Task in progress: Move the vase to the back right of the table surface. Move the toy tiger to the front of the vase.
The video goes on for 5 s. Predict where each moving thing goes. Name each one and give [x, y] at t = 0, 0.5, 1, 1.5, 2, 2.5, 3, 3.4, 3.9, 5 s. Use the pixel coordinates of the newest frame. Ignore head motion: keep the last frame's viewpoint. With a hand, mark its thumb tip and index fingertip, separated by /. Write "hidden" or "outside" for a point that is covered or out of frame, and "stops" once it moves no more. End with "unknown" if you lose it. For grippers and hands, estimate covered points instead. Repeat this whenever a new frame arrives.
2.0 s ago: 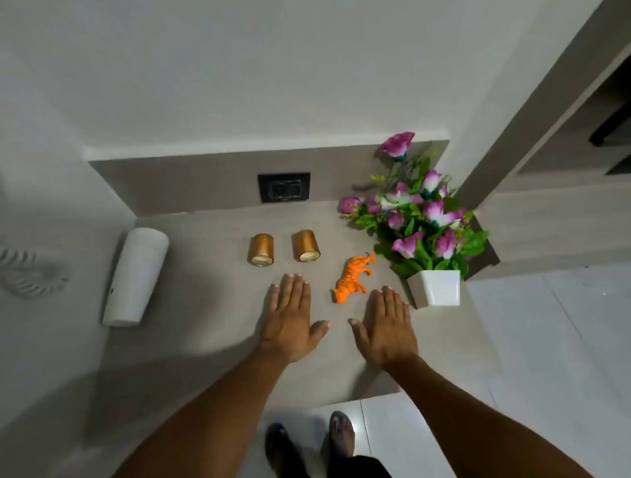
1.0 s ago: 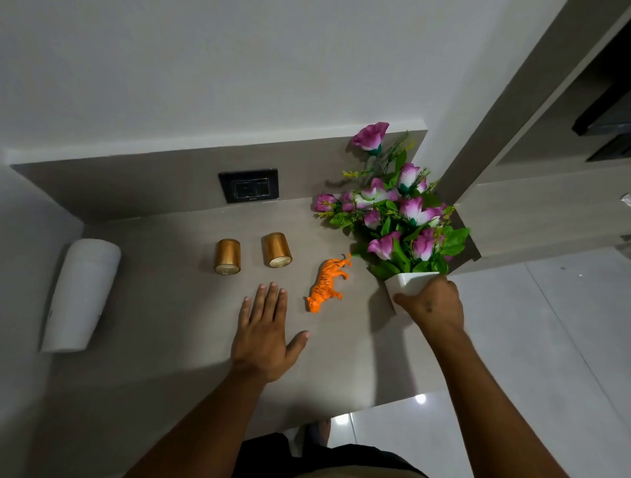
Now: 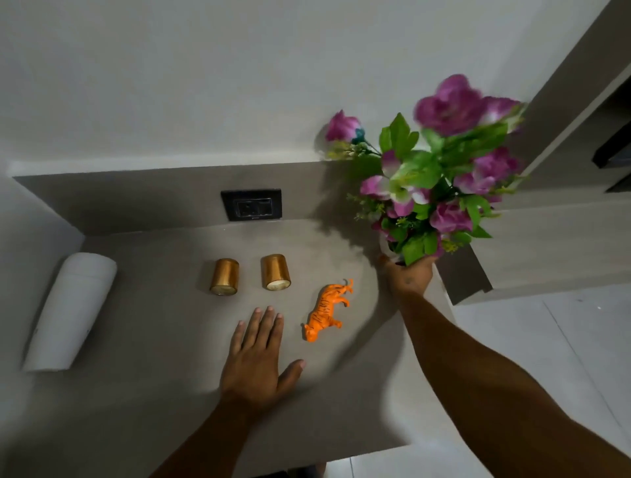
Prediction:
white vase with purple flowers: [432, 182] [427, 166] [427, 164] [423, 163] stops
orange toy tiger: [325, 309] [325, 309] [325, 309] [325, 309] [325, 309] [328, 306] [342, 274] [349, 254] [349, 248] [349, 248]
left hand: [301, 357]/[279, 314] [301, 361]/[279, 317] [302, 360]/[279, 317] [300, 360]/[277, 317] [302, 359]/[277, 316] [305, 362]/[278, 317] [308, 363]/[279, 317] [307, 360]/[281, 316] [303, 358]/[281, 315] [238, 293]/[214, 275]
right hand: [383, 253]/[420, 245] [379, 238]/[408, 231] [378, 238]/[409, 230] [373, 240]/[414, 227] [351, 332]/[377, 306] [311, 350]/[309, 309] [341, 302]/[342, 292] [344, 273]/[350, 264] [321, 315]/[335, 294] [259, 283]/[285, 263]

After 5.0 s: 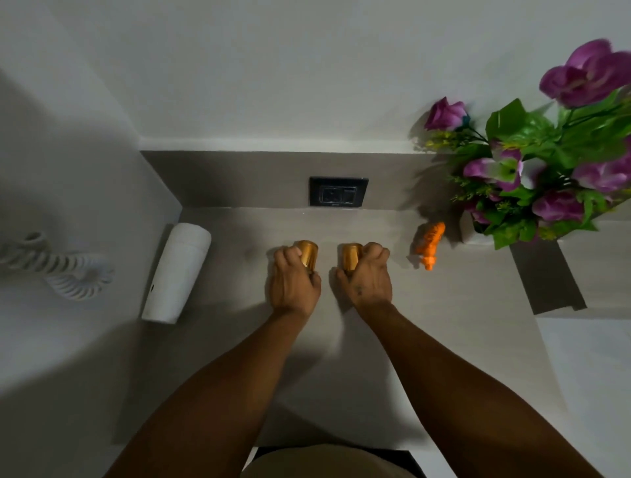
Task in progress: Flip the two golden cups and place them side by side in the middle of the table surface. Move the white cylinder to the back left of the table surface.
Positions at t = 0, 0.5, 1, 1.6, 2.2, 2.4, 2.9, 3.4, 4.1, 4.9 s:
golden candle cup: [307, 256] [300, 239] [301, 237] [301, 233] stops
golden candle cup: [352, 258] [367, 237] [368, 236] [367, 231] stops
white cylinder: [176, 272] [176, 272] [176, 272] [176, 272] [176, 272] [176, 272] [176, 272] [181, 270] [180, 205] [180, 193]
left hand: [317, 275]/[297, 255] [314, 247]/[300, 233] [313, 249]/[288, 231] [312, 242]/[285, 226] [312, 243]/[286, 228] [306, 255]/[277, 234] [289, 310]/[264, 284] [179, 324]/[149, 292] [180, 201]/[151, 163] [193, 181]/[164, 157]
right hand: [337, 269]/[364, 252] [348, 242]/[371, 228] [355, 245]/[382, 234] [354, 240]/[382, 227] [355, 240]/[383, 228] [352, 252]/[379, 238] [306, 309]/[321, 279] stops

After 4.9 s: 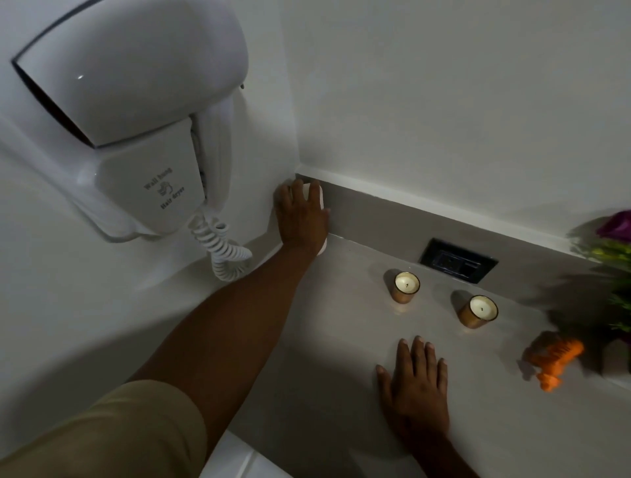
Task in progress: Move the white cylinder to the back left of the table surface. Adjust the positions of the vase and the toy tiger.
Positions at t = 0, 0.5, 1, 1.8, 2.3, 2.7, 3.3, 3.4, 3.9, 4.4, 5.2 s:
orange toy tiger: [556, 361] [556, 361] [556, 361] [556, 361] [556, 361] [556, 361] [556, 361] [556, 361] [556, 361] [570, 351] [557, 355]
left hand: [326, 211]/[312, 185] [321, 211]/[309, 186] [314, 209]/[307, 180] [328, 223]/[303, 182] [422, 382]/[404, 332] [427, 385]/[411, 333] [431, 387]/[417, 334] [432, 386]/[417, 334] [430, 388]/[416, 336] [431, 388]/[415, 335] [407, 369]/[392, 323]
right hand: [380, 365]/[405, 340] [381, 365]/[405, 339] [382, 365]/[405, 339] [381, 364]/[403, 338] [474, 406]/[505, 390] [551, 411]/[596, 424] [609, 371]/outside [609, 371]/outside [564, 400]/[597, 393] [538, 359]/[573, 341] [440, 380]/[474, 363]

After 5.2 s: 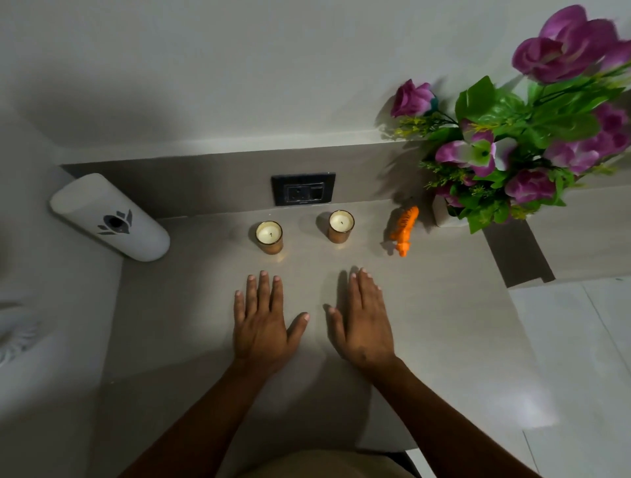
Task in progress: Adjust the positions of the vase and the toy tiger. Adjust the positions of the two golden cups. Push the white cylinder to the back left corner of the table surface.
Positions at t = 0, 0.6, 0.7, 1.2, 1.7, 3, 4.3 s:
left hand: [304, 311]/[275, 277] [284, 253]/[243, 233] [284, 246]/[243, 226] [286, 236]/[258, 218] [285, 235]/[256, 217] [276, 284]/[237, 251] [124, 228]/[92, 178]
right hand: [331, 304]/[352, 273] [325, 242]/[354, 222] [324, 234]/[353, 214] [323, 230]/[354, 213] [324, 231]/[353, 216] [279, 329]/[304, 284] [276, 328]/[301, 281]

